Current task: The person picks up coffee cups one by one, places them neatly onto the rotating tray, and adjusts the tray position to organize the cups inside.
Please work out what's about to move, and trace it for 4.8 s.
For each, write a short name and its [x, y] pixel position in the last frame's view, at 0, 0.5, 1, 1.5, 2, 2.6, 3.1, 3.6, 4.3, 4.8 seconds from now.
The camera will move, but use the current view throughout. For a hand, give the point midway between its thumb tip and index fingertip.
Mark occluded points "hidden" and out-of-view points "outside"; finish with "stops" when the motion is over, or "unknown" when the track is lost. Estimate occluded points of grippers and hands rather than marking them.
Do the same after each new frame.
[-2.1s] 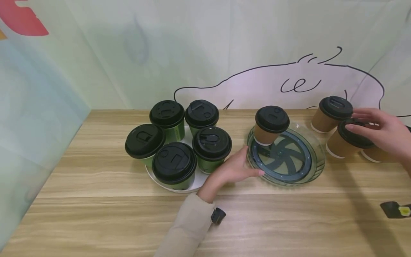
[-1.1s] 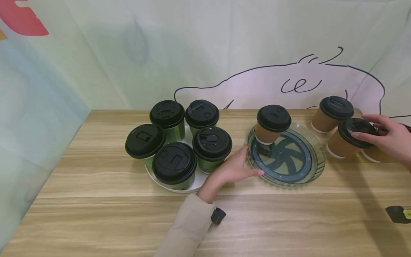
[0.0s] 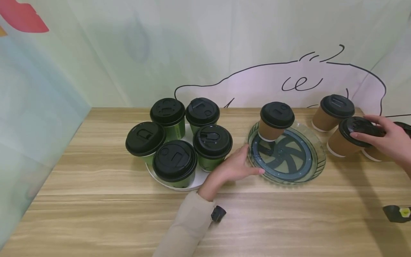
brown coffee cup with black lid: [349, 138] [349, 138] [349, 137] [350, 137] [353, 133] [346, 132] [333, 133] [325, 133] [307, 139] [295, 143]
right hand: [348, 124] [349, 124] [348, 125] [352, 123] [355, 120] [348, 118] [334, 119] [325, 121] [306, 129] [293, 133]

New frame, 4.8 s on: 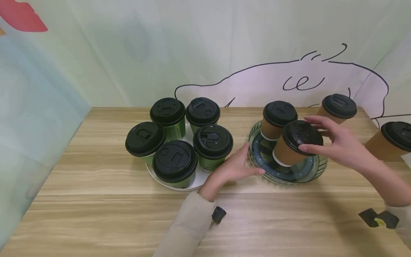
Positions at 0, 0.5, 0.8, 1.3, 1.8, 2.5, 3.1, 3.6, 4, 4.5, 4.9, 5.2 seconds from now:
brown coffee cup with black lid: [296, 143] [286, 145] [281, 146] [276, 147] [273, 146] [271, 145] [270, 143] stops
right hand: [294, 133] [282, 136] [276, 137] [269, 137] [266, 136] [264, 135] [262, 135] [262, 135] [261, 137] [263, 135] [267, 133] [271, 131]

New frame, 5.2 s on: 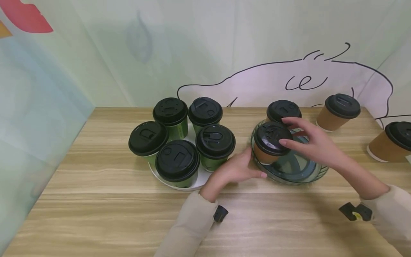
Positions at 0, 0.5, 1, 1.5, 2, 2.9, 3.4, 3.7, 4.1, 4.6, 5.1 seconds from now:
brown coffee cup with black lid: [284, 113] [286, 114] [287, 115] [289, 116] [291, 117] [293, 118] [295, 119] [296, 119] stops
brown coffee cup with black lid: [271, 142] [270, 140] [270, 139] [269, 137] [269, 136] [269, 133] [269, 132] [269, 132] stops
right hand: [273, 131] [279, 132] [285, 132] [292, 134] [295, 135] [302, 136] [306, 135] [308, 135] [312, 135] [317, 134] [325, 133]

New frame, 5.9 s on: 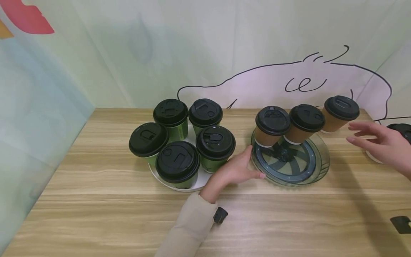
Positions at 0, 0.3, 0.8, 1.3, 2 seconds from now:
right hand: [337, 131] [341, 129] [347, 131] [350, 130] [355, 128]

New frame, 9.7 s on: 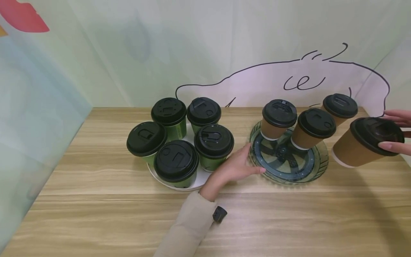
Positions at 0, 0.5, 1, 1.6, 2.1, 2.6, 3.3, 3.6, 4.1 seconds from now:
brown coffee cup with black lid: hidden [352, 147] [337, 147] [316, 147] [300, 146] [288, 147] [276, 145] stops

